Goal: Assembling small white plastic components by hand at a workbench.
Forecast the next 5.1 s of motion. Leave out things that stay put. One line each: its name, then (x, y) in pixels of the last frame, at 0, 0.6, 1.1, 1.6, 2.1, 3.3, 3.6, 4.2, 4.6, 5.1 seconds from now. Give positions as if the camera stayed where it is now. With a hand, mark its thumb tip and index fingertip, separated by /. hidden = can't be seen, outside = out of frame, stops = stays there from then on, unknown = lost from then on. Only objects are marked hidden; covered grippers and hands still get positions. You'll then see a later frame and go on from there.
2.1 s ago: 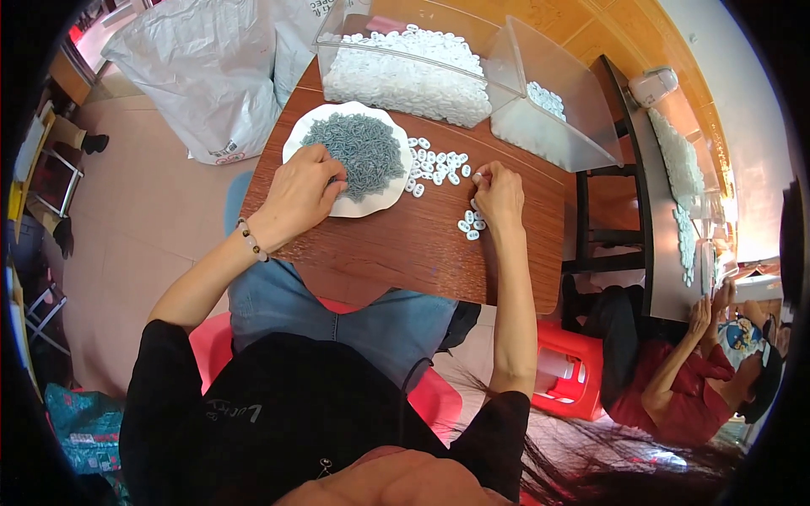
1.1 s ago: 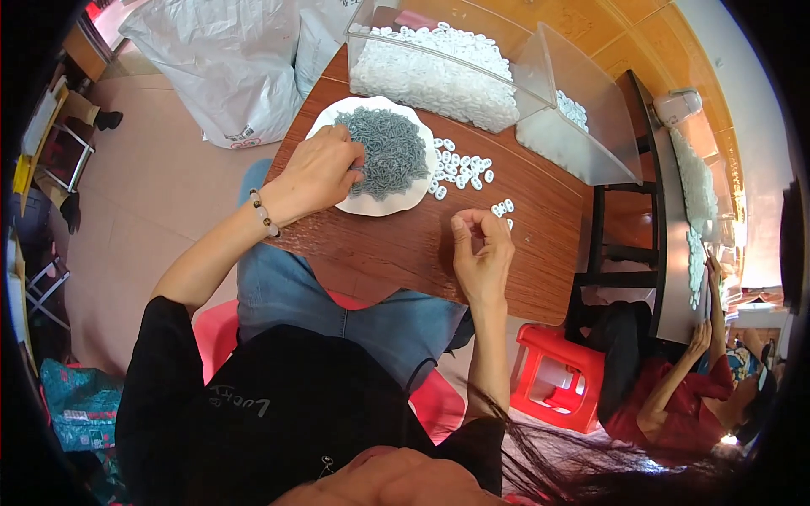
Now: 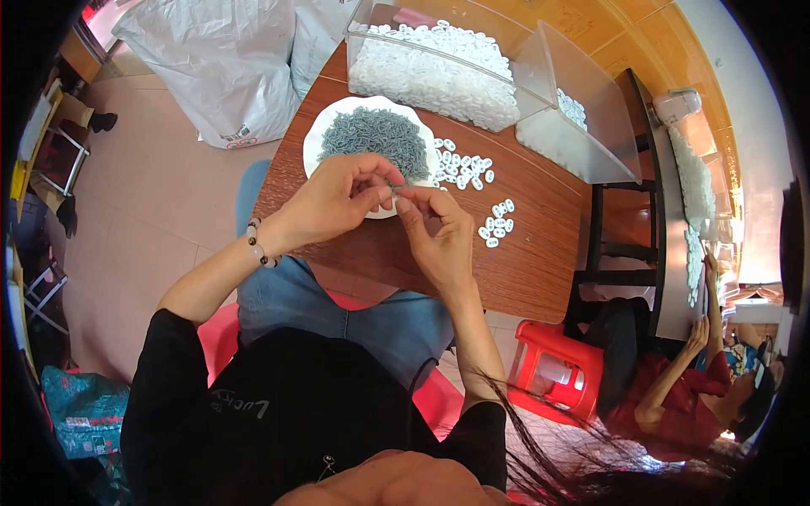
white oval plastic shell: (395, 202) hidden hidden hidden (424, 277) stops
small grey pin: (396, 190) hidden hidden hidden hidden hidden hidden hidden (415, 270) hidden
left hand: (387, 193)/(399, 185) (382, 182)/(395, 175) (408, 244)/(417, 238) (414, 276)/(413, 289) (410, 269)/(409, 273) (411, 274)/(409, 278) (409, 276)/(406, 279) (408, 269)/(408, 275) (408, 256)/(412, 267) (410, 269)/(412, 274)
right hand: (406, 202)/(406, 194) (405, 185)/(405, 179) (415, 257)/(418, 251) (423, 285)/(425, 282) (427, 281)/(428, 264) (428, 280)/(428, 277) stops

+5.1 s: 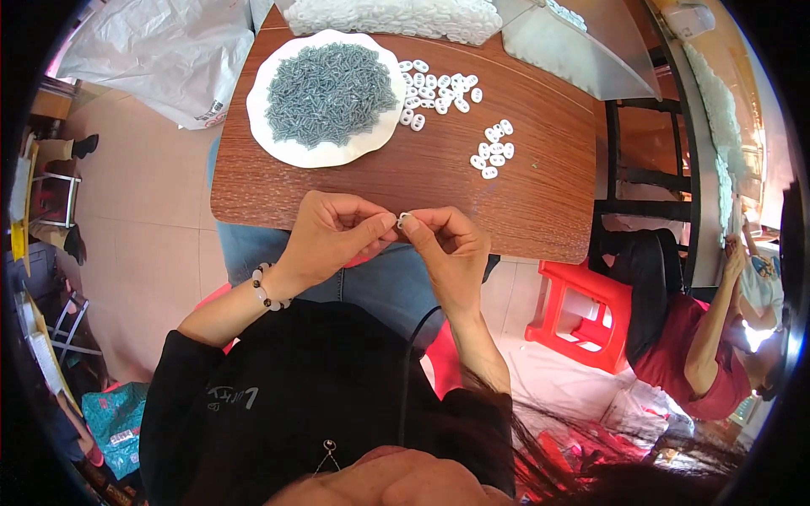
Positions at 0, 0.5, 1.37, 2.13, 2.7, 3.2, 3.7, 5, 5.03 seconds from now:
white oval plastic shell: (404, 220) (401, 220) (408, 219) (406, 218) (419, 213) (455, 209) (461, 207) (451, 210) (450, 210)
small grey pin: hidden hidden hidden hidden (408, 212) (443, 204) (451, 202) hidden hidden
left hand: (387, 219)/(393, 223) (387, 220)/(392, 225) (392, 217)/(397, 223) (394, 216)/(399, 219) (378, 200)/(384, 219) (418, 169)/(428, 158) (441, 205)/(434, 205) (439, 211)/(439, 205) (439, 211)/(439, 205)
right hand: (410, 224)/(409, 219) (408, 223)/(407, 219) (415, 224)/(414, 218) (413, 222)/(413, 218) (425, 218)/(425, 213) (461, 215)/(461, 207) (469, 212)/(466, 206) (458, 213)/(456, 208) (458, 214)/(455, 209)

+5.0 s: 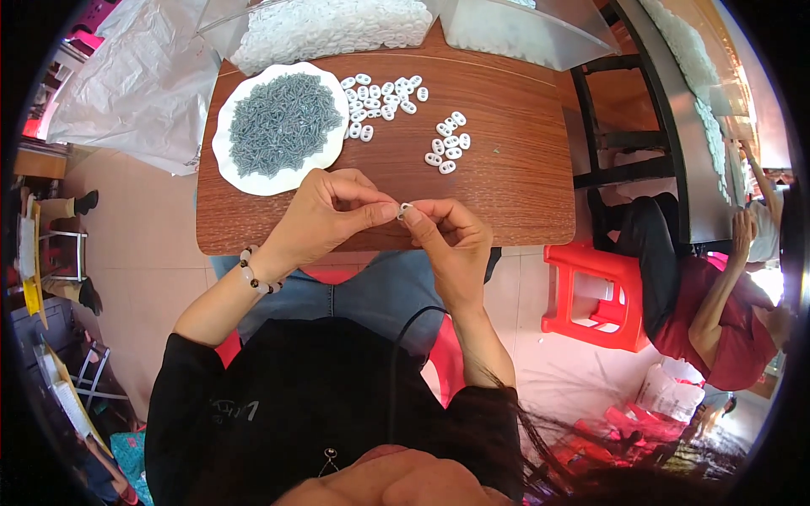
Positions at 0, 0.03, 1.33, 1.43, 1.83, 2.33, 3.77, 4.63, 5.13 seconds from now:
white oval plastic shell: (405, 211) (405, 211) (411, 205) (410, 208) (407, 209) (404, 211) (422, 205) stops
left hand: (393, 214)/(394, 208) (392, 214)/(394, 209) (384, 193)/(392, 195) (384, 194)/(391, 198) (387, 203)/(393, 209) (391, 210)/(395, 211) (393, 102)/(392, 89) (404, 146)/(408, 119) (405, 130)/(415, 119)
right hand: (412, 213)/(411, 208) (412, 213)/(410, 209) (419, 208)/(417, 204) (417, 209)/(415, 206) (414, 211)/(413, 208) (412, 213)/(411, 210) (429, 208)/(427, 203) stops

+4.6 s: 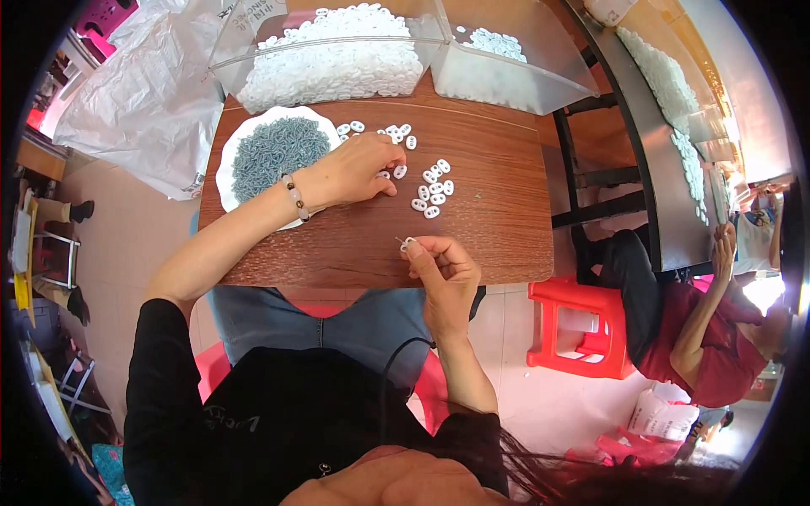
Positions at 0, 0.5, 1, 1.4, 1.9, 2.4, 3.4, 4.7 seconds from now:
white oval plastic shell: (408, 245) (406, 244) (406, 243) (416, 241) (400, 258) (377, 272) (385, 264) (372, 284)
small grey pin: (399, 239) (397, 239) (397, 237) (409, 235) (389, 251) (368, 268) (376, 261) hidden
white oval plastic cover: hidden hidden (398, 171) (406, 182) (398, 252) (367, 244) (364, 256) (365, 277)
white oval two-hole piece: (400, 171) (400, 169) (394, 173) (389, 177) (383, 183) stops
left hand: (393, 191)/(397, 166) (394, 175)/(403, 165) (397, 178)/(400, 169) (407, 185)/(416, 172) (389, 248)/(399, 243) (359, 241)/(371, 244) (354, 254)/(365, 254) (356, 277)/(366, 279)
right hand: (414, 247)/(412, 244) (414, 247)/(412, 244) (413, 246)/(410, 243) (422, 243)/(421, 240) (410, 259)/(405, 257) (383, 273)/(385, 269) (392, 266)/(394, 264) (370, 293)/(375, 264)

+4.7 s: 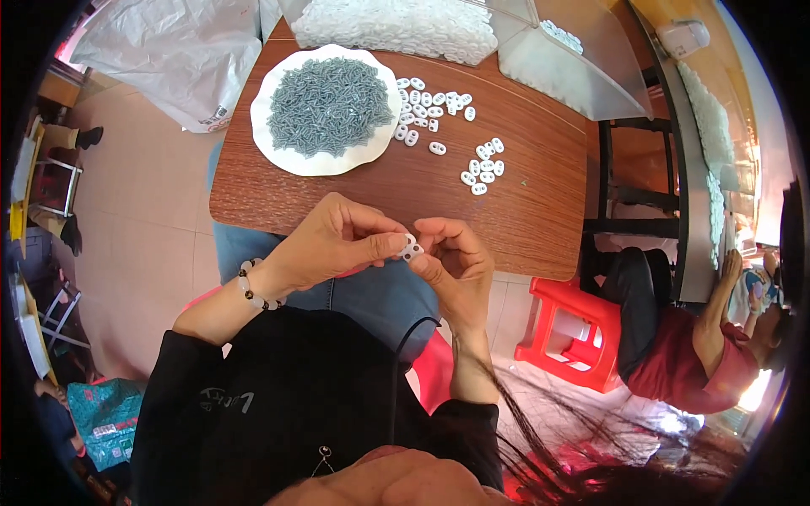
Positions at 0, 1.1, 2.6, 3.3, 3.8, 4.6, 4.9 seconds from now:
white oval plastic shell: (414, 253) (401, 278) (428, 235) hidden hidden hidden hidden
white oval plastic cover: (408, 244) (399, 272) (427, 231) hidden hidden hidden hidden
left hand: (401, 243)/(407, 246) (398, 271)/(396, 280) (424, 226)/(428, 238) (552, 54)/(535, 41) (549, 58)/(540, 36) (376, 230)/(381, 235) (381, 232)/(387, 235)
right hand: (410, 262)/(419, 231) (392, 295)/(392, 243) (445, 244)/(436, 203) (482, 200)/(469, 189) (484, 197)/(470, 188) (476, 179)/(474, 171) (467, 122)/(458, 103)

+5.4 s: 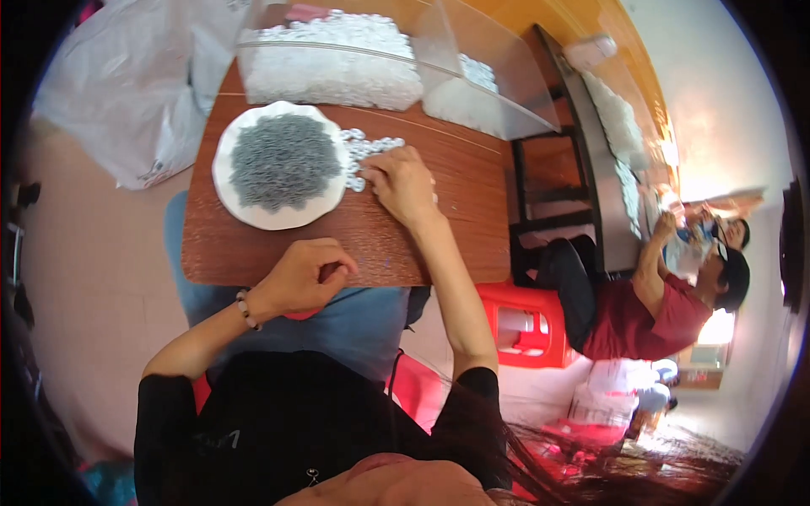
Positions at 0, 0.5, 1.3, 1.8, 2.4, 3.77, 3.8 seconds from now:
left hand: (344, 271)/(352, 272) (338, 269)/(345, 271) (279, 193)/(287, 181) (263, 184)/(263, 174) (272, 172)/(266, 172) (292, 170)/(292, 163) (291, 168)/(290, 162)
right hand: (371, 172)/(369, 164) (366, 168)/(369, 163) (388, 202)/(394, 192) (386, 224)/(388, 218) (377, 230)/(381, 224) (326, 181)/(329, 178) (325, 182)/(328, 178)

